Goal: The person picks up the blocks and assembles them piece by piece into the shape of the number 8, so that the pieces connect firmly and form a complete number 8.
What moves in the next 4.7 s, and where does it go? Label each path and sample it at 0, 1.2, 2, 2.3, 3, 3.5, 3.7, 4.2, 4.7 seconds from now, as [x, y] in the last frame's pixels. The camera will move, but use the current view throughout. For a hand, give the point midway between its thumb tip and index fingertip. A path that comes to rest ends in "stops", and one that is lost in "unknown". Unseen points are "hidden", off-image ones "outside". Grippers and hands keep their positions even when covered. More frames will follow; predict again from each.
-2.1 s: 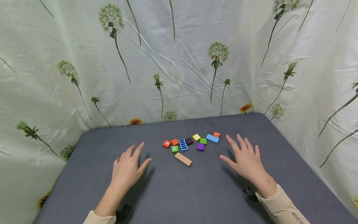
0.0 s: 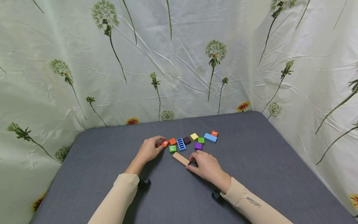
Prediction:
plain wooden rectangular block: [181, 159] [181, 160] [183, 168] [186, 172] [188, 176] stops
red letter R block: [165, 143] [165, 143] [164, 144] [164, 145] [163, 147] [161, 150] [161, 152] [160, 157] [161, 160]
left hand: [163, 143] [163, 144] [162, 145] [162, 146] [161, 148] [159, 152] [158, 154] [158, 160] [159, 163]
right hand: [187, 166] [187, 167] [191, 171] [193, 174] [195, 178] stops

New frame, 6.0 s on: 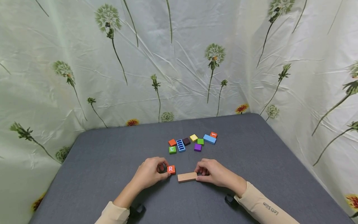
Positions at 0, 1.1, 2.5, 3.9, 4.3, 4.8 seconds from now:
right hand: [195, 178] [195, 178] [194, 177] [176, 153] [170, 151] [171, 151]

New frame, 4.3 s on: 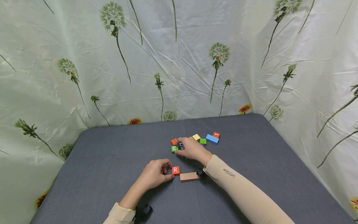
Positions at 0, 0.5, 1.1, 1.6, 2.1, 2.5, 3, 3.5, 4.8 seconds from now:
green number 3 block: [175, 149] [175, 149] [176, 151] [176, 153] [178, 155] [179, 156] [179, 158] [180, 158] [194, 159]
right hand: [173, 150] [173, 150] [174, 153] [176, 155] [179, 158] [178, 156] [179, 160] [181, 160] [196, 162]

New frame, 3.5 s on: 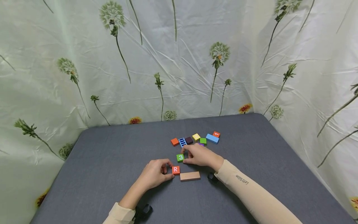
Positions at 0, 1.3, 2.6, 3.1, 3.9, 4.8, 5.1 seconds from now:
green number 3 block: [180, 158] [194, 159] [203, 167] stops
right hand: [181, 160] [196, 162] [204, 169] stops

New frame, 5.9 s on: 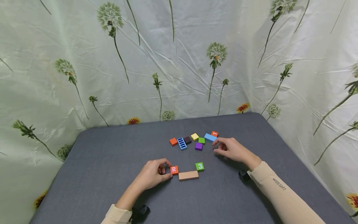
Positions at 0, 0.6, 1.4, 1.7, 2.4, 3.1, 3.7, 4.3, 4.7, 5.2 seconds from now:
red number 1 block: [215, 134] [215, 134] [214, 134] [215, 135] [221, 138] [221, 139] [222, 141] [223, 145] [222, 148] [216, 154]
right hand: [213, 150] [215, 135] [214, 136] [214, 136] [219, 139] [222, 139] [223, 142] [225, 147] [224, 149] [219, 156]

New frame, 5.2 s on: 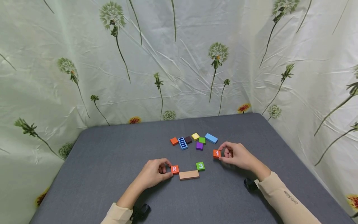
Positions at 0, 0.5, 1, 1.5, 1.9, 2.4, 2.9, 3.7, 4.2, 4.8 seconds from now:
red number 1 block: [217, 154] [208, 163] [198, 177] [189, 185] [183, 189] [180, 189] [179, 188] [177, 185] stops
right hand: [220, 156] [212, 166] [199, 179] [190, 187] [185, 191] [182, 190] [180, 191] [177, 187] stops

